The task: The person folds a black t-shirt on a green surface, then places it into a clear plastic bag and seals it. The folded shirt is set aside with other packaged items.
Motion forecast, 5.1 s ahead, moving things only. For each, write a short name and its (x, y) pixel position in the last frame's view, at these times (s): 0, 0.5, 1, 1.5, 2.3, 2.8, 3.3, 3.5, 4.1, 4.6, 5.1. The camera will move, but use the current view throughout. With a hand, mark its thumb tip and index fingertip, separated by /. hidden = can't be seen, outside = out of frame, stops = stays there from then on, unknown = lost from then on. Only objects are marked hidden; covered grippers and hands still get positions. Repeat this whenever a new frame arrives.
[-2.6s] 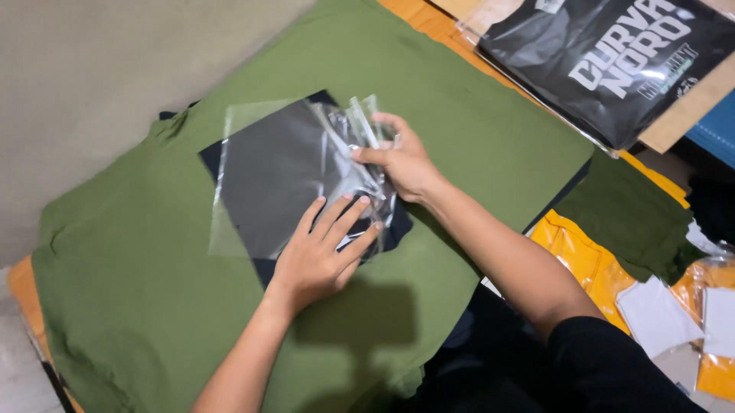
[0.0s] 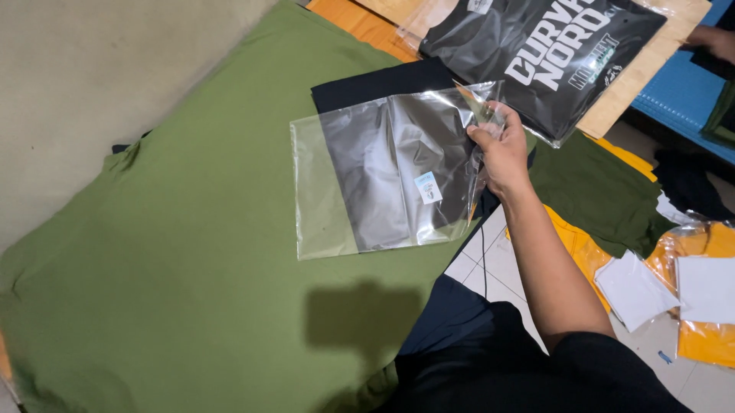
clear plastic bag: (393, 172) (392, 176) (390, 189) (400, 179) (250, 228) (201, 228) stops
right hand: (473, 128)/(492, 105) (470, 130)/(488, 107) (467, 127)/(473, 108) (510, 100)/(473, 113) (448, 156)/(453, 137) (474, 168)/(485, 161) (492, 168)/(504, 196) (491, 173)/(502, 197) (463, 120)/(468, 124) (468, 124)/(472, 113) (395, 108)/(398, 76)

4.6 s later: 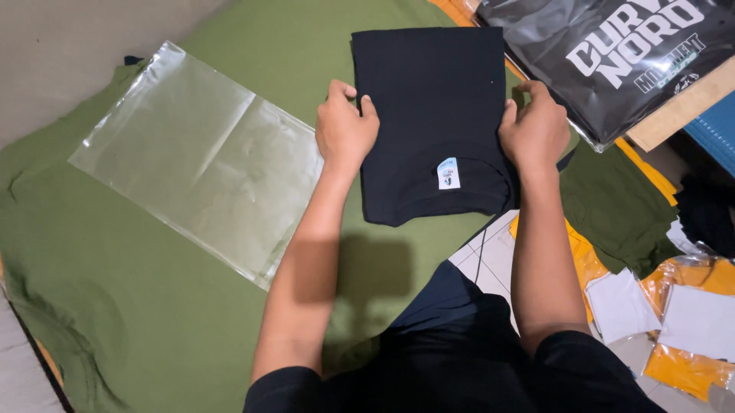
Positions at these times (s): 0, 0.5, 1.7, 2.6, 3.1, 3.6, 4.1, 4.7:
folded black t-shirt: (433, 124) (432, 126) (437, 121) (357, 126) (250, 167) (254, 163) (267, 170) (245, 193)
left hand: (362, 99)/(353, 96) (429, 78)/(419, 36) (375, 124)/(351, 113) (295, 140)/(265, 99) (204, 181)/(144, 154) (207, 166)/(191, 130) (192, 166)/(164, 156) (115, 173)/(131, 164)
right hand: (513, 102)/(520, 91) (439, 67)/(450, 31) (504, 96)/(501, 107) (405, 80)/(403, 50) (240, 125)/(225, 99) (219, 184)/(199, 130) (258, 179)/(212, 141) (263, 206)/(202, 169)

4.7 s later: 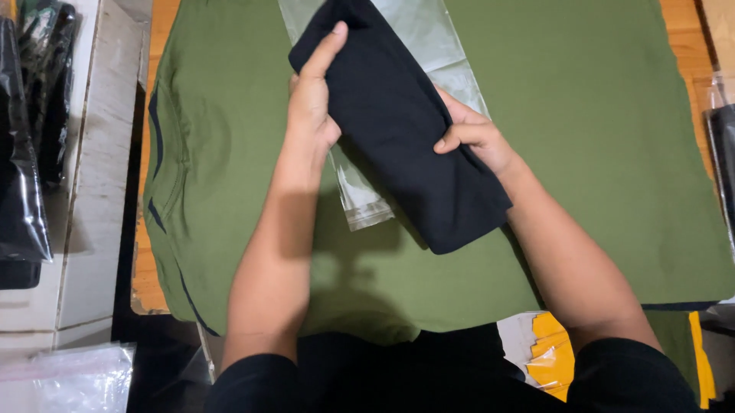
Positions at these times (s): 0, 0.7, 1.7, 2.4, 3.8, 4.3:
folded black t-shirt: (399, 126) (420, 140) (463, 129) (446, 136) (456, 145) (439, 146)
clear plastic bag: (385, 86) (385, 86) (283, 61) (273, 47) (317, 57) (316, 62)
left hand: (344, 30)/(346, 33) (376, 46)/(368, 36) (353, 108)/(345, 99) (317, 54)/(330, 73) (419, 99)/(394, 39) (388, 76)/(369, 32)
right hand: (442, 149)/(403, 79) (428, 139)/(408, 69) (474, 110)/(448, 47) (459, 140)/(428, 72) (443, 124)/(417, 66) (435, 133)/(404, 74)

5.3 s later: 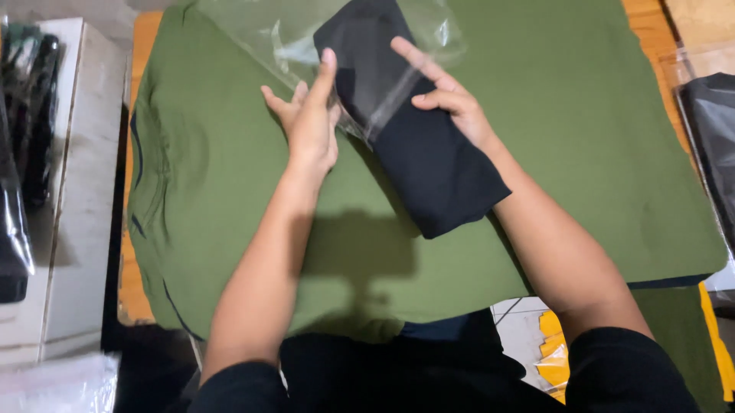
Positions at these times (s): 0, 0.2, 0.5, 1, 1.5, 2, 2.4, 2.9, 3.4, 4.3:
folded black t-shirt: (409, 118) (409, 112) (407, 120) (397, 118) (423, 97) (462, 86) (440, 109) (438, 123) (434, 121) (430, 129)
clear plastic bag: (333, 52) (334, 39) (341, 50) (363, 53) (434, 71) (469, 94) (440, 109) (431, 114) (428, 113) (417, 118)
left hand: (333, 61)/(262, 86) (319, 53)/(268, 91) (358, 80)/(258, 56) (370, 80)/(299, 48) (420, 113)/(355, 77) (407, 96)/(398, 97) (381, 94)/(381, 109) (379, 95)/(382, 110) (375, 92)/(376, 109) (348, 107)/(345, 126)
right hand: (415, 102)/(394, 42) (416, 100)/(395, 43) (409, 103)/(395, 49) (406, 112)/(391, 48) (434, 75)/(437, 18) (475, 46)/(472, 1) (444, 90)/(429, 22) (417, 104)/(419, 37) (411, 114)/(432, 91) (383, 128)/(391, 80)

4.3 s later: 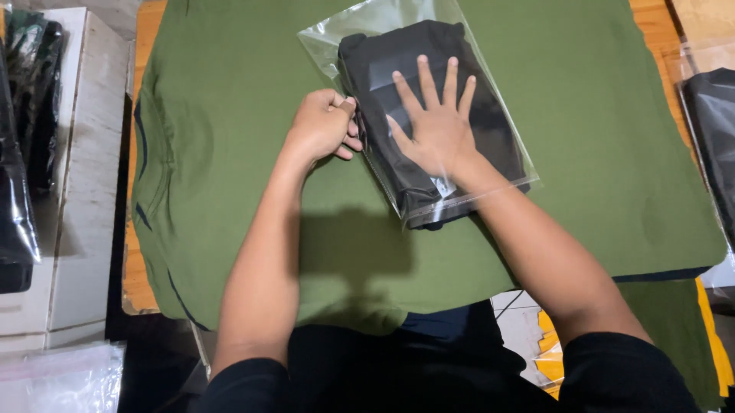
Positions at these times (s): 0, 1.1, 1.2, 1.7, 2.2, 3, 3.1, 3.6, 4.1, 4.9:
folded black t-shirt: (434, 120) (427, 111) (427, 110) (434, 106) (433, 102) (436, 103) (435, 102) (422, 106) (387, 136) (399, 140)
clear plastic bag: (421, 109) (418, 104) (418, 105) (421, 103) (421, 100) (421, 99) (423, 100) (417, 104) (383, 134) (393, 138)
left hand: (352, 99)/(349, 117) (349, 106)/(347, 125) (350, 107)/(346, 125) (347, 109)/(346, 126) (329, 87)/(329, 113) (330, 94)/(334, 108) (330, 93)/(334, 108) (320, 103)/(328, 115) (260, 64)/(253, 65) (277, 62)/(281, 59)
right hand: (387, 119)/(395, 72) (374, 99)/(393, 51) (374, 117)/(381, 70) (389, 110)/(382, 62) (377, 103)/(364, 54) (362, 86)/(343, 51) (358, 86)/(335, 49) (356, 116)/(388, 57) (371, 197)/(353, 125) (347, 195)/(339, 100)

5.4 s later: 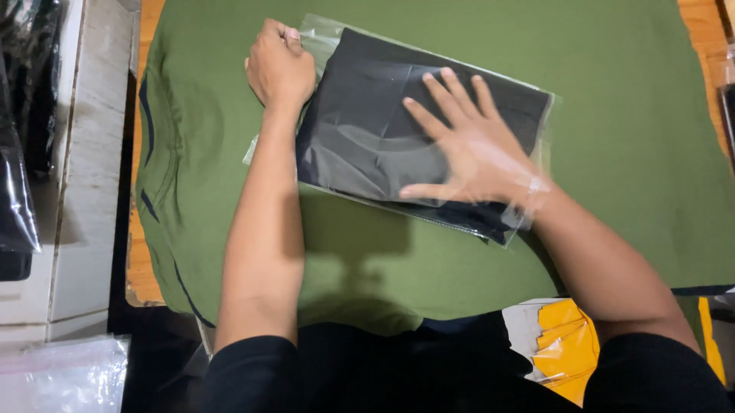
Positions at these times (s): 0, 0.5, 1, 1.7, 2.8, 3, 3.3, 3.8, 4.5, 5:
folded black t-shirt: (421, 132) (416, 131) (440, 99) (452, 99) (433, 71) (433, 76) (431, 78) (422, 63) (420, 70) (410, 67)
clear plastic bag: (411, 128) (409, 127) (434, 96) (447, 100) (430, 77) (430, 78) (427, 81) (421, 70) (419, 76) (414, 75)
left hand: (289, 39)/(293, 40) (288, 37)/(295, 34) (285, 7)/outside (437, 203)/(428, 217) (421, 199)/(425, 193) (412, 204)/(429, 189) (420, 207)/(431, 206) (428, 207)/(435, 199) stops
right hand: (401, 195)/(404, 98) (452, 222)/(424, 112) (434, 177)/(469, 72) (421, 174)/(472, 74) (400, 143)/(435, 62) (409, 164)/(429, 94) (411, 178)/(412, 100) (406, 158)/(405, 86) (411, 170)/(446, 74) (405, 174)/(425, 78)

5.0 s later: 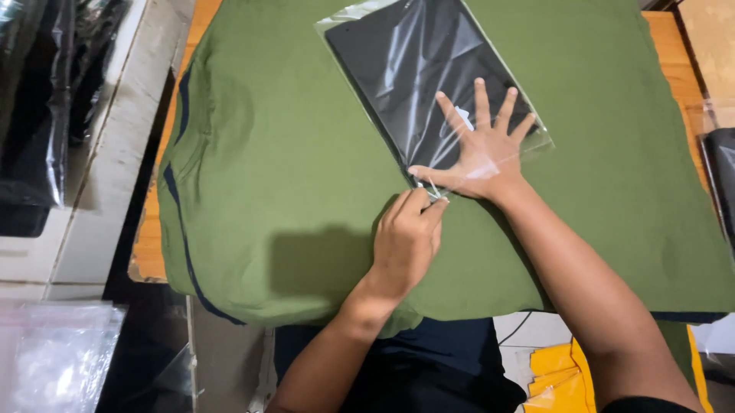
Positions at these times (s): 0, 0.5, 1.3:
folded black t-shirt: (428, 83) (395, 77) (406, 153)
clear plastic bag: (432, 87) (406, 88) (422, 161)
left hand: (433, 210)/(444, 204) (434, 204)/(441, 195) (382, 150)/(376, 125)
right hand: (415, 178)/(441, 95) (393, 154)/(406, 74) (443, 226)/(429, 160)

